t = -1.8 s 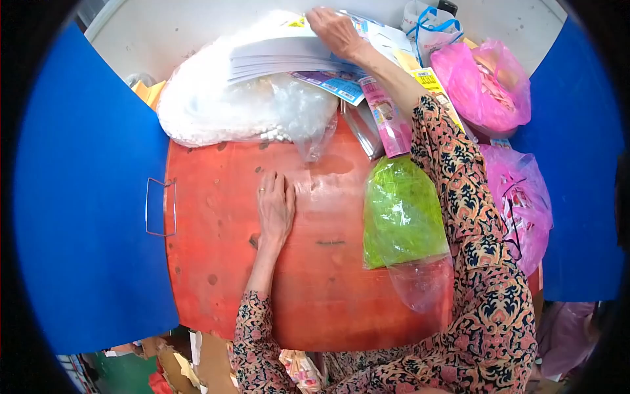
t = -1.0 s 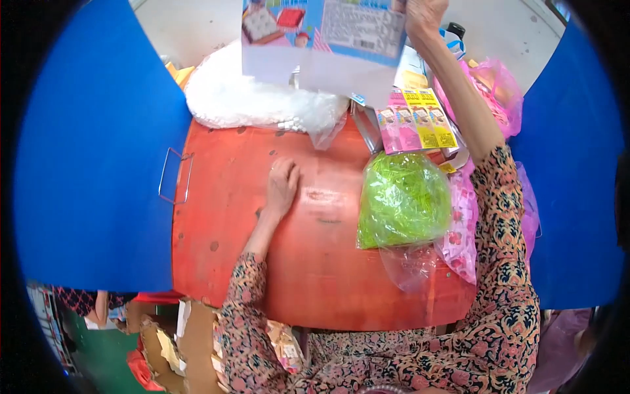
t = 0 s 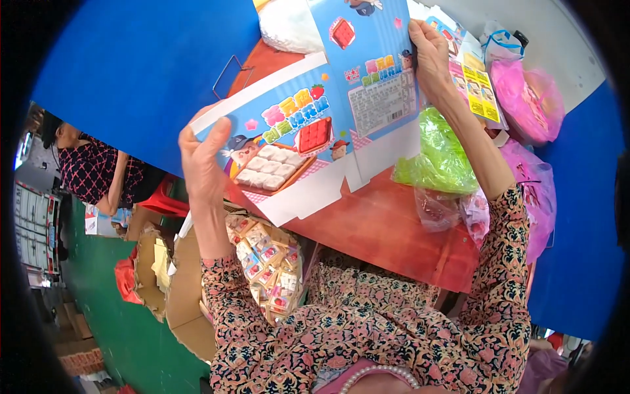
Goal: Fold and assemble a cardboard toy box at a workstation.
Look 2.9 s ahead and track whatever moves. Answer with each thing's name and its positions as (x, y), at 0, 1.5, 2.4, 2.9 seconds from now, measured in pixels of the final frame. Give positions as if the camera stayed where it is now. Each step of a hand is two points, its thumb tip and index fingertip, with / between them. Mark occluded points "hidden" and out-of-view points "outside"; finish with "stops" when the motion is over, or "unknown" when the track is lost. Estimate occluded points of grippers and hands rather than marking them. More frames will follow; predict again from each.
blue printed cardboard box: (320, 113) (384, 168) (365, 169) (371, 150)
left hand: (227, 119)/(228, 104) (360, 112)/(369, 98) (332, 112)/(333, 97) (320, 120)/(322, 99)
right hand: (408, 22)/(395, 22) (383, 86)/(369, 104) (344, 91)/(337, 106) (372, 75)/(381, 90)

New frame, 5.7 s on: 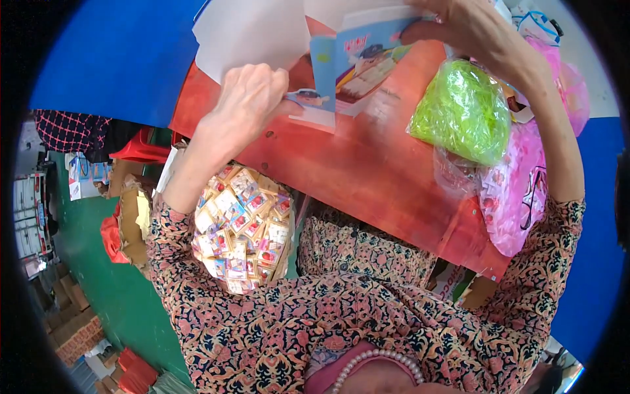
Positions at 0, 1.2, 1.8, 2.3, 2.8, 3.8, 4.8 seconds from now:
blue printed cardboard box: (315, 54) (319, 5) (340, 12) (346, 18) (324, 42) (283, 123) (351, 125)
left hand: (294, 104)/(271, 91) (193, 47)/(161, 26) outside outside outside (197, 68)/(246, 57) (308, 76)/(294, 86)
right hand: (411, 38)/(418, 19) (399, 49)/(419, 23) (421, 31)/(428, 4) (413, 25)/outside (395, 5)/outside (342, 59)/(334, 69) (399, 41)/(379, 52)

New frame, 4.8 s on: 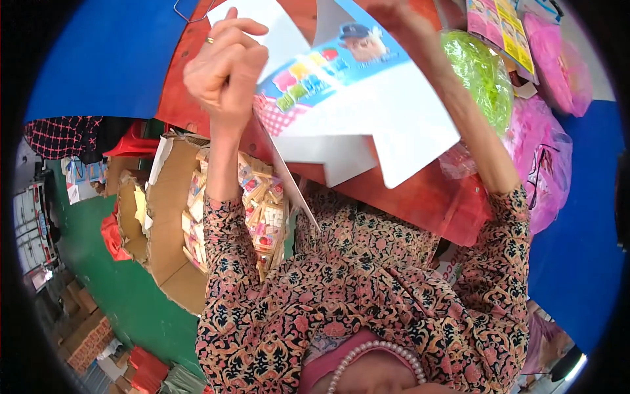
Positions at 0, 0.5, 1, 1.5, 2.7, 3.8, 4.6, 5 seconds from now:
blue printed cardboard box: (330, 98) (316, 99) (319, 102) (334, 101) (352, 93) (323, 6) (307, 43) (292, 51)
left hand: (269, 50)/(257, 63) (247, 55)/(255, 60) (283, 102)/(301, 64) (347, 196)/(341, 120) (326, 169)/(327, 136) (254, 50)/(228, 59) (292, 78)/(249, 80) (249, 90)/(225, 59)
right hand: (380, 2)/(359, 16) (309, 54)/(315, 14) (321, 62)/(326, 31) (338, 66)/(343, 35) (346, 55)/(348, 29) outside (283, 23)/outside (280, 18)/outside

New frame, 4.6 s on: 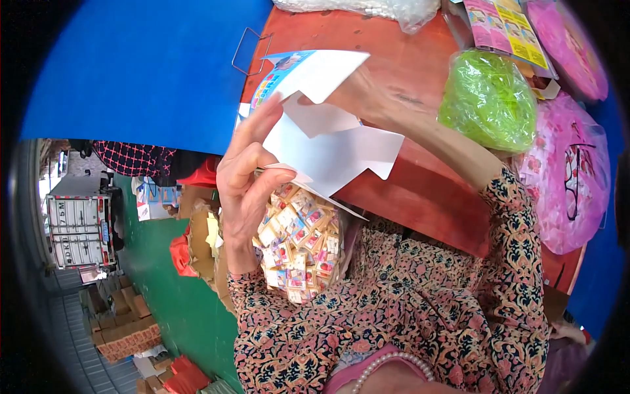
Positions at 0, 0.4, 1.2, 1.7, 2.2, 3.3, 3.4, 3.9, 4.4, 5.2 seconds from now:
blue printed cardboard box: (315, 128) (309, 131) (250, 111) (178, 53) (242, 60) (344, 75) (346, 75) (341, 70) (327, 58) (297, 52)
left hand: (298, 174)/(277, 171) (278, 179)/(262, 159) (208, 80)/(209, 89) unknown
right hand: (301, 104)/(301, 74) (300, 94)/(299, 74) (322, 87)/(311, 88) (306, 52)/(294, 43) (390, 74)/(369, 57) (385, 87)/(389, 80) (384, 84)/(389, 78) (377, 73)/(381, 71) (341, 70)/(379, 49) (319, 71)/(336, 61)

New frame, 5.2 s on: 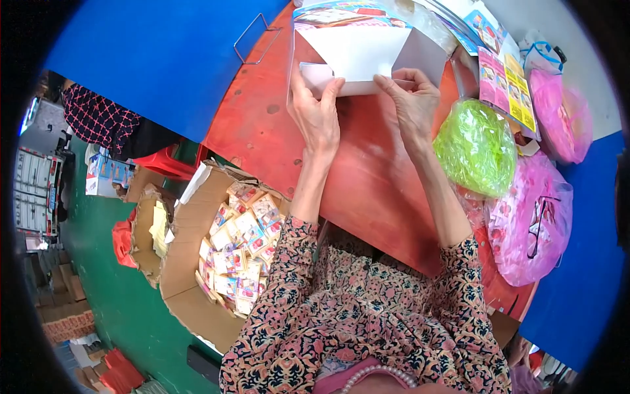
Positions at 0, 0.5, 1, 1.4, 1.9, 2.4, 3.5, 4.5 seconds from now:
blue printed cardboard box: (364, 51) (353, 51) (360, 62) (377, 67) (381, 67) (398, 70) (399, 76) (395, 71)
left hand: (341, 79)/(299, 59) (327, 131)/(295, 106) (329, 79)/(332, 48) (373, 99)/(371, 53) (368, 114)/(375, 54) (401, 89)/(387, 51) (388, 99)/(384, 90) (388, 83)/(380, 61)
right hand: (376, 76)/(390, 73) (390, 80)/(390, 76) (402, 86)/(397, 84) (412, 90)/(410, 89) (412, 89)/(410, 88) (421, 92)/(420, 92) (433, 101)/(455, 93) (396, 96)/(399, 97)

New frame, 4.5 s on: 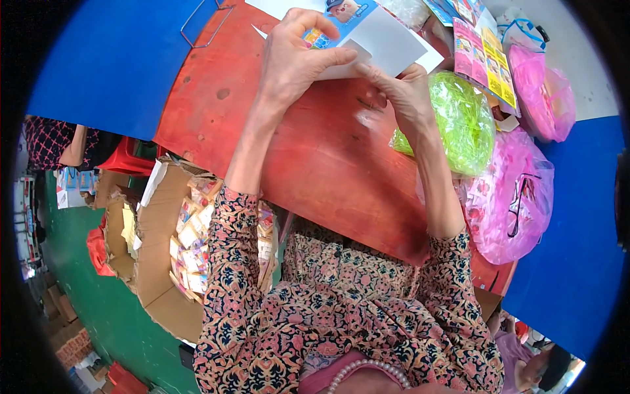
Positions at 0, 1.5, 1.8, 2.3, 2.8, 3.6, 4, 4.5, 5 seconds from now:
blue printed cardboard box: (354, 37) (321, 26) (334, 56) (335, 47) (341, 41) (302, 51) (299, 59) (323, 52) (317, 51)
left hand: (346, 51)/(337, 28) (225, 44)/(232, 27) (254, 112)/(268, 88) (190, 93)/(152, 50) outside outside (314, 3)/outside (336, 31)/(314, 20) (338, 31)/(305, 31)
right hand: (357, 66)/(361, 67) (464, 36)/(465, 26) (393, 45)/(414, 28) (386, 39)/(404, 44) (394, 51)/(400, 49) (372, 9)/outside (330, 51)/(318, 30) (376, 37)/(352, 19) (377, 33)/(367, 12)

